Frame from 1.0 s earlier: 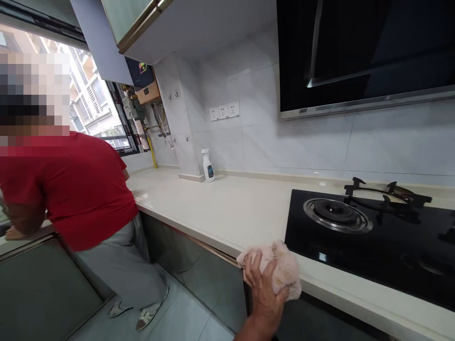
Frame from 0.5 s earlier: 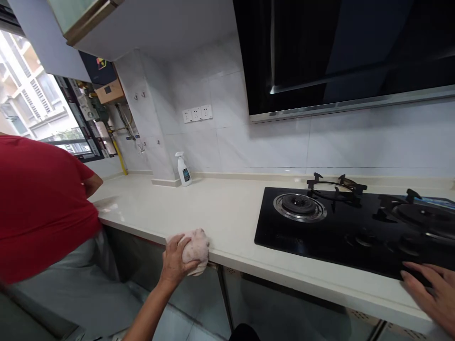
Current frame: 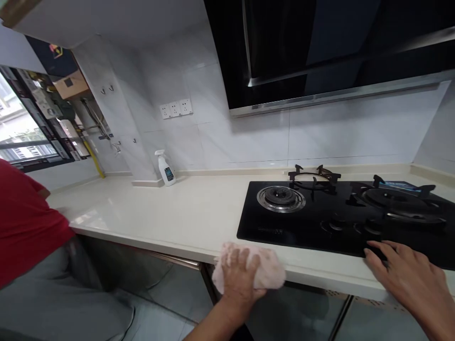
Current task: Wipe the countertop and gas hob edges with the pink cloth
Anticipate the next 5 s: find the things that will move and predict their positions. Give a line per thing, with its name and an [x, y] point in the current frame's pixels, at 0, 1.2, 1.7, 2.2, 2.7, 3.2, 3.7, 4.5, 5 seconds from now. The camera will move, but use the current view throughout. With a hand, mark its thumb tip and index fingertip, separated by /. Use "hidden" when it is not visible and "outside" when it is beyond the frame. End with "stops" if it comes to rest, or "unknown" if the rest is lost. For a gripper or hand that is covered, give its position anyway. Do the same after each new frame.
pink cloth: [250, 267] [278, 250] [283, 252] [247, 215] [256, 191] [253, 222] [308, 201] [272, 221] [304, 217]
left hand: [262, 290]/[258, 258] [299, 270]/[295, 240] [233, 214]/[235, 207] [227, 210]/[230, 207] [228, 210]/[230, 207] [226, 209]/[228, 206] stops
right hand: [371, 253]/[369, 243] [367, 250]/[366, 242] [266, 256]/[256, 239] [239, 199]/[235, 199] [248, 189]/[253, 185] [246, 224]/[247, 215] [300, 194]/[303, 190] [254, 219]/[258, 214] [292, 206]/[296, 205]

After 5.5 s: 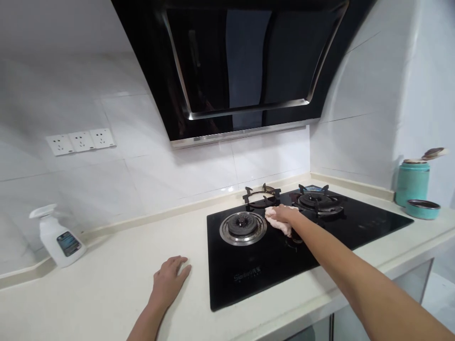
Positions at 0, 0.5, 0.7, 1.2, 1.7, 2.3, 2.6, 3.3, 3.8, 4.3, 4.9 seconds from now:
pink cloth: [285, 231] [294, 221] [286, 227] [260, 248] [279, 245] [353, 239] [333, 222] [347, 234] [359, 245] [304, 209] [303, 230]

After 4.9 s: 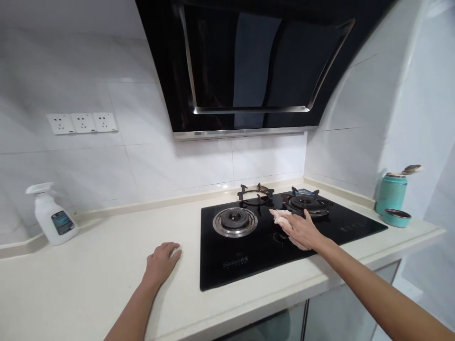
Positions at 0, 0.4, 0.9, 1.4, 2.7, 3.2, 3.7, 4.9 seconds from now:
pink cloth: [290, 227] [293, 230] [352, 250] hidden [320, 268] [345, 255] [368, 242] [227, 319]
left hand: [176, 250]/[179, 247] [176, 249]/[178, 247] [176, 249]/[178, 247] [177, 248]/[179, 246] [176, 247]/[176, 246] [175, 246]/[174, 246] [177, 247]/[176, 246] [230, 330]/[230, 293]
right hand: [282, 225]/[280, 219] [296, 242]/[289, 225] [367, 257]/[352, 234] unknown

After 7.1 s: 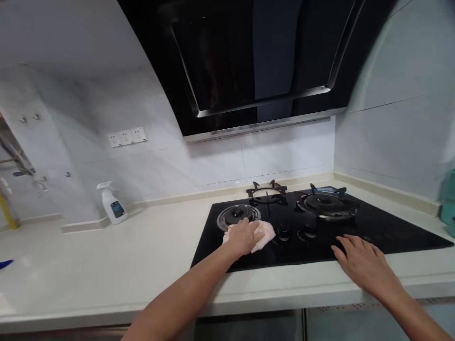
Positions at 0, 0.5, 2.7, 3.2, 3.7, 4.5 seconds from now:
pink cloth: [251, 236] [293, 216] [169, 288] [192, 302] [187, 300] [178, 302]
left hand: [262, 235]/[259, 225] [306, 218]/[305, 210] [182, 280]/[176, 277] [209, 307]/[204, 278] [202, 296]/[201, 276] [193, 314]/[192, 283]

